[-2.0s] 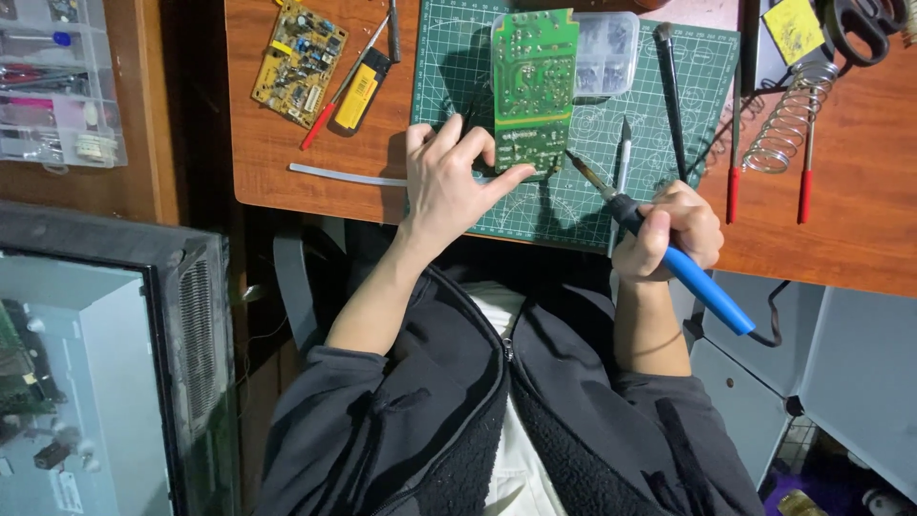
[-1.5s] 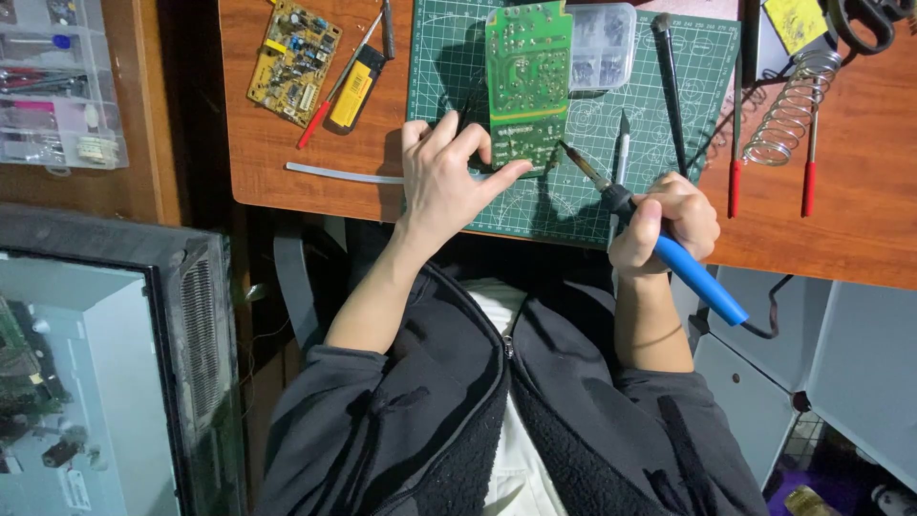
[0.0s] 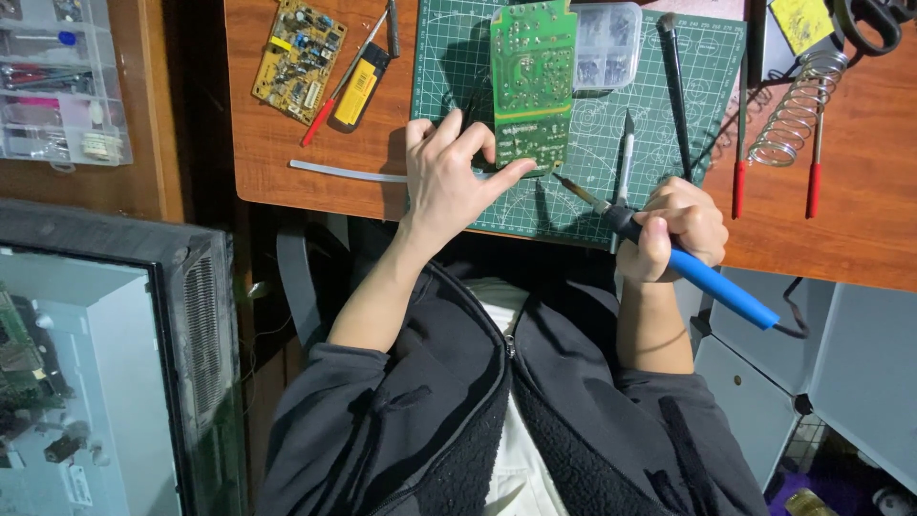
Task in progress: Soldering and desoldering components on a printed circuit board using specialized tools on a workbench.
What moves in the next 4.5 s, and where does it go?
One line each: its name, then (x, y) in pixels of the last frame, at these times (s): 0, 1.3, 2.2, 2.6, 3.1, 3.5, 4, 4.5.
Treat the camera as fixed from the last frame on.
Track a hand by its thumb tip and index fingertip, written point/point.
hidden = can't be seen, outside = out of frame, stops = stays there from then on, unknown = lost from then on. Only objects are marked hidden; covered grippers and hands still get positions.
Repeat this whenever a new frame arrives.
blue-handled soldering iron: (665, 252) (658, 241) stops
right hand: (654, 220)/(650, 236) (656, 205)/(642, 212) (652, 209)/(642, 216) (652, 199)/(641, 209) (661, 204)/(648, 217) (654, 199)/(644, 211) stops

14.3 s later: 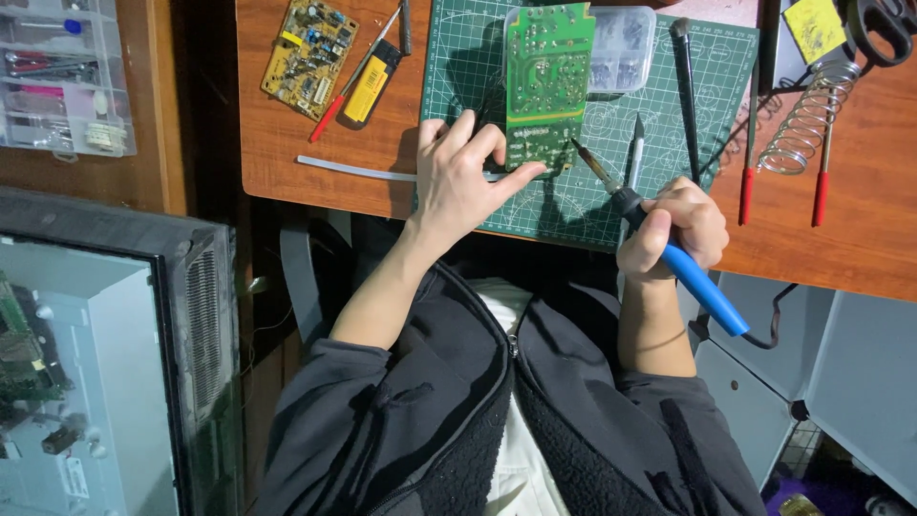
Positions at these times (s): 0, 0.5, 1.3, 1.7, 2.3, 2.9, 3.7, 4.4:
right hand: (655, 211)/(643, 213) (651, 218)/(638, 218) (648, 214)/(637, 216) (648, 213)/(637, 215) (657, 213)/(647, 218) (658, 211)/(645, 215) (672, 211)/(658, 218) (680, 205)/(666, 216)

